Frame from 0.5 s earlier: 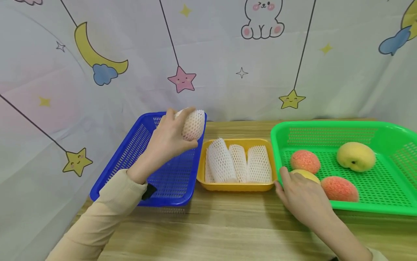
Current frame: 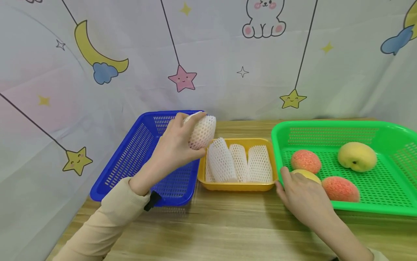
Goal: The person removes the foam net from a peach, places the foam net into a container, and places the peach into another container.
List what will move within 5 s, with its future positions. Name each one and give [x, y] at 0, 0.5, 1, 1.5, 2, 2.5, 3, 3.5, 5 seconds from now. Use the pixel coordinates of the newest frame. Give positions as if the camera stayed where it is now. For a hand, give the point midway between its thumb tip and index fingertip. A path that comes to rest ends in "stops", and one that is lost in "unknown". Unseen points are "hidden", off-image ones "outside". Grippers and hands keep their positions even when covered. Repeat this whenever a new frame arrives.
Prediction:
pale yellow-pink peach: [201, 131] [211, 140] [223, 154] [234, 167] [244, 175] [247, 178] [249, 180] [253, 186] [256, 188]
white foam net: [201, 130] [212, 139] [224, 153] [234, 166] [245, 175] [248, 178] [251, 180] [255, 186] [256, 192]
left hand: [202, 132] [212, 141] [223, 153] [233, 168] [243, 176] [240, 174] [242, 179] [246, 185] [246, 187]
right hand: [278, 181] [278, 180] [278, 181] [278, 181] [277, 181] [277, 180] [276, 180] [269, 180] [257, 189]

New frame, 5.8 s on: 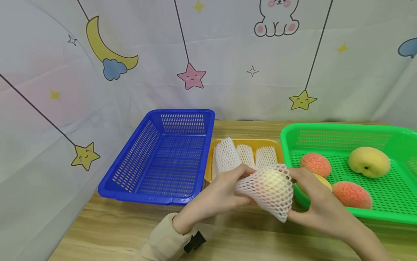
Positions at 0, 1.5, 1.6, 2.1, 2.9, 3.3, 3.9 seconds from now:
pale yellow-pink peach: [272, 187] [295, 179] [295, 179] [304, 176] [323, 172] [330, 174] [354, 174]
white foam net: [268, 190] [275, 179] [275, 179] [270, 177] [260, 161] [257, 156] [255, 154]
left hand: [252, 187] [245, 179] [244, 179] [242, 180] [241, 172] [243, 167] [245, 163]
right hand: [275, 189] [293, 180] [293, 180] [297, 178] [320, 176] [324, 178] [349, 173]

